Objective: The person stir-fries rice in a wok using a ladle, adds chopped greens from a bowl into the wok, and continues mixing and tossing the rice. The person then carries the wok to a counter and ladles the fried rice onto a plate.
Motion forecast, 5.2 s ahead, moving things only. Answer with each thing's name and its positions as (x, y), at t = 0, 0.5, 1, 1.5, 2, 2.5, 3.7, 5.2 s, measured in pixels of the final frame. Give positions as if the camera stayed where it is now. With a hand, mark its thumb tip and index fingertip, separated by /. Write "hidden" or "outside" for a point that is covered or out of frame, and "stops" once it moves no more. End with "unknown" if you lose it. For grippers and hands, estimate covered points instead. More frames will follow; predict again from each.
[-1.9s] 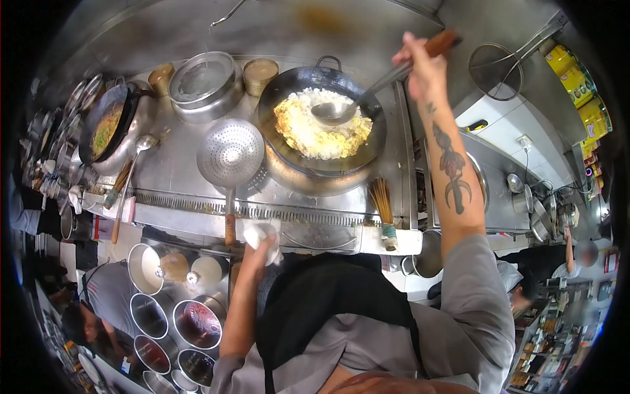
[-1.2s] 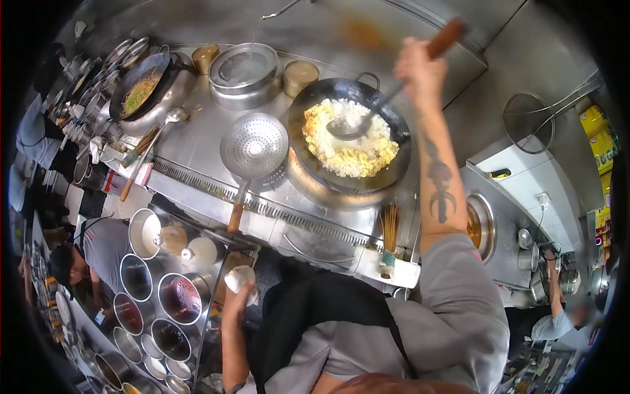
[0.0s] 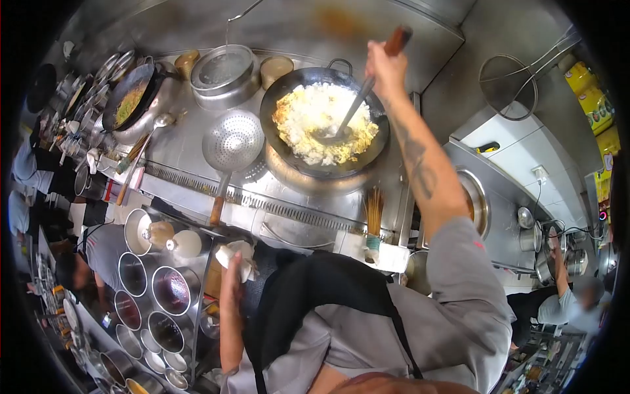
black two-handled wok: (325, 122) (325, 122) (320, 119) (322, 121) (321, 125) (320, 142) (321, 116) (325, 119)
long metal ladle with wooden handle: (361, 95) (325, 102) (312, 62) (341, 72) (355, 98) (357, 95) (363, 58) (378, 107)
white cloth: (236, 257) (265, 231) (300, 172) (301, 168) (302, 173) (297, 221) (304, 170) (229, 290)
left hand: (236, 254)/(241, 250) (247, 211)/(272, 214) (299, 154)/(310, 160) (313, 164)/(312, 163) (312, 170)/(312, 170) (306, 212)/(308, 212) (310, 159)/(314, 164) (242, 292)/(238, 287)
right hand: (368, 44)/(377, 50) (321, 52)/(333, 62) (294, 13)/(302, 19) (342, 14)/(350, 21) (369, 51)/(374, 60) (372, 37)/(381, 46) outside (386, 65)/(388, 72)

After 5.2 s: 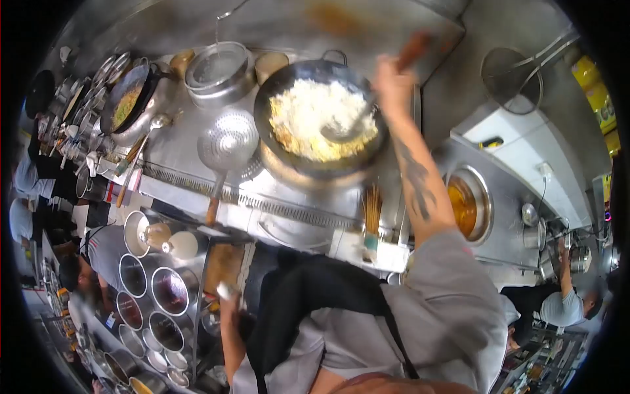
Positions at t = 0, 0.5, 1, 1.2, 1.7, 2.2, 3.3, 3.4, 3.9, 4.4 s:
black two-handled wok: (320, 116) (320, 116) (304, 110) (303, 108) (313, 113) (308, 133) (310, 118) (307, 117) (302, 114) (300, 114)
long metal ladle with wooden handle: (372, 102) (345, 82) (280, 69) (302, 92) (346, 78) (344, 98) (359, 66) (338, 100) (308, 68) (293, 81)
white cloth: (225, 291) (291, 196) (300, 168) (298, 168) (299, 169) (291, 188) (295, 166) (294, 167) (293, 166) (285, 175)
left hand: (239, 293)/(235, 287) (278, 172)/(294, 180) (308, 162)/(311, 164) (307, 161)/(309, 163) (309, 164)/(310, 164) (308, 200)/(306, 194) (303, 163)/(304, 164) (304, 163)/(305, 164) (300, 161)/(303, 162) (282, 159)/(293, 163)
right hand: (379, 57)/(381, 65) (334, 30)/(337, 37) (267, 38)/(275, 45) (295, 62)/(298, 67) (357, 25)/(365, 31) (369, 35)/(372, 43) outside/(416, 5) (348, 62)/(353, 67) (295, 18)/(302, 23) (285, 41)/(294, 48)

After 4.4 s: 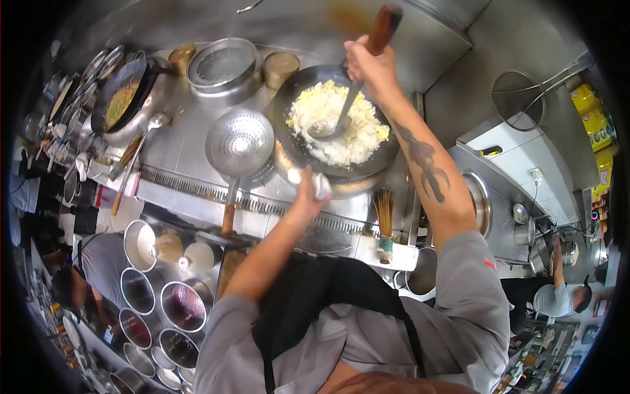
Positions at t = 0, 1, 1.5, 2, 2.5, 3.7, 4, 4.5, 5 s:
black two-handled wok: (336, 122) (349, 126) (349, 126) (344, 124) (335, 120) (351, 144) (343, 136) (342, 124) (337, 123)
long metal ladle with wooden handle: (352, 94) (430, 115) (423, 114) (372, 106) (356, 90) (414, 106) (390, 120) (430, 105) (362, 92)
white cloth: (311, 182) (262, 250) (293, 218) (320, 176) (319, 174) (323, 207) (324, 188) (321, 174) (321, 173)
left hand: (310, 166)/(318, 170) (252, 234)/(273, 239) (276, 195)/(299, 203) (328, 165)/(330, 169) (330, 168)/(328, 170) (337, 215)/(339, 209) (331, 186)/(335, 188) (328, 170)/(329, 171) (329, 170)/(329, 172)
right hand: (348, 51)/(358, 60) (451, 69)/(454, 79) (448, 74)/(452, 86) (371, 63)/(375, 71) (338, 49)/(345, 62) (453, 40)/(453, 56) (410, 68)/(411, 78) (480, 59)/(476, 68) (361, 53)/(365, 63)

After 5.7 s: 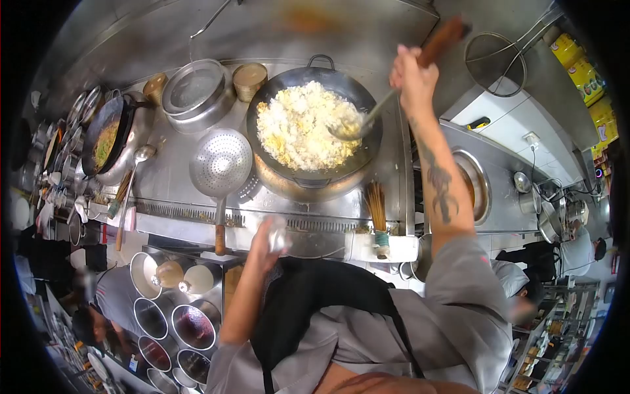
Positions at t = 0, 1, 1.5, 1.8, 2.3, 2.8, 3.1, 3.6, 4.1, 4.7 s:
long metal ladle with wooden handle: (387, 99) (290, 87) (321, 91) (345, 94) (354, 94) (346, 114) (339, 115) (364, 116) (394, 85) (321, 82)
white cloth: (278, 237) (240, 304) (237, 304) (240, 304) (253, 301) (271, 306) (274, 287) (274, 261) (275, 243) (300, 182)
left hand: (267, 217)/(278, 218) (229, 296)/(241, 293) (226, 296)/(239, 292) (229, 295)/(242, 293) (245, 295)/(257, 292) (260, 298)/(274, 295) (258, 280)/(277, 276) (256, 245)/(282, 247) (257, 223)/(284, 229) (309, 174)/(309, 176)
right hand: (393, 50)/(398, 61) (274, 53)/(279, 63) (305, 52)/(311, 68) (335, 53)/(337, 69) (351, 60)/(352, 68) (339, 80)/(345, 89) (328, 77)/(330, 85) (353, 72)/(355, 83) (408, 39)/(410, 48) (306, 40)/(309, 48)

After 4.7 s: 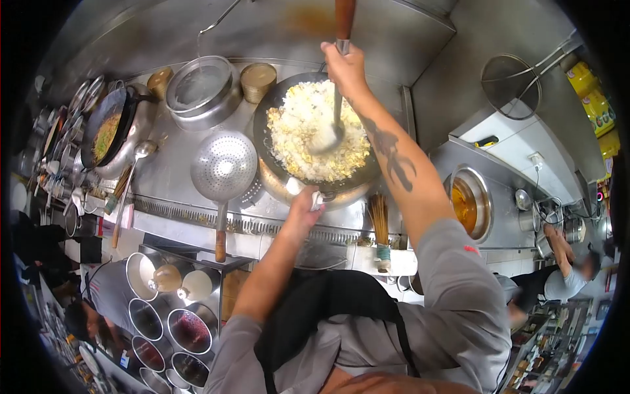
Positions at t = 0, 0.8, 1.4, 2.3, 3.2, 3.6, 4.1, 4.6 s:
black two-handled wok: (319, 133) (320, 140) (325, 153) (319, 133) stops
long metal ladle with wooden handle: (339, 94) (351, 117) (374, 129) (350, 105) (299, 107) (347, 103) (392, 99) (382, 136)
white cloth: (306, 193) (307, 200) (306, 215) (303, 193) (248, 299) (248, 291) (268, 273) (283, 264)
left hand: (316, 185)/(316, 187) (317, 201)/(318, 200) (326, 227)/(326, 217) (307, 184)/(310, 186) (237, 288)/(254, 289) (231, 279)/(254, 279) (254, 255)/(279, 261) (265, 244)/(291, 252)
right hand: (325, 46)/(329, 56) (361, 70)/(364, 78) (416, 30)/(421, 52) (357, 63)/(361, 72) (271, 68)/(286, 76) (345, 41)/(353, 52) (402, 47)/(408, 58) (395, 119)/(397, 124)

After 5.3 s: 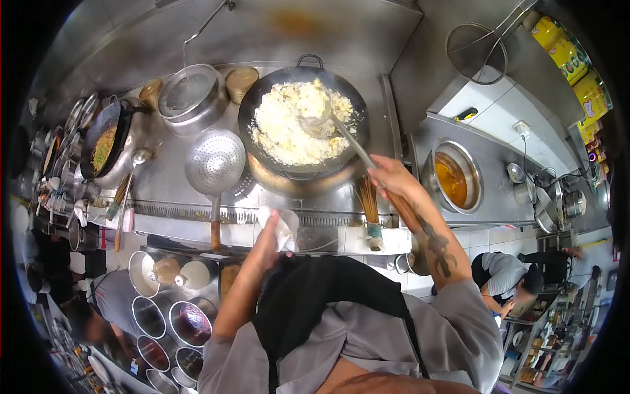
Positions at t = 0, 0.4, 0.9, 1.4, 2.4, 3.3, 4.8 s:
black two-handled wok: (304, 122) (304, 122) (303, 124) (303, 123) (305, 134) (304, 135) (305, 141)
long metal ladle with wooden handle: (362, 154) (370, 154) (358, 174) (353, 158) (363, 183) (385, 175) (363, 188)
white cloth: (282, 228) (285, 195) (289, 176) (290, 175) (296, 188) (288, 189) (299, 203)
left hand: (273, 209)/(293, 220) (270, 176)/(290, 183) (297, 168)/(297, 170) (297, 167)/(297, 169) (303, 189)/(306, 189) (302, 192)/(301, 190) (311, 193)/(312, 189)
right hand: (371, 171)/(369, 159) (396, 192)/(395, 169) (385, 201)/(382, 182) (369, 185)/(369, 172) (393, 211)/(387, 192) (413, 200)/(410, 182) (402, 214)/(395, 194)

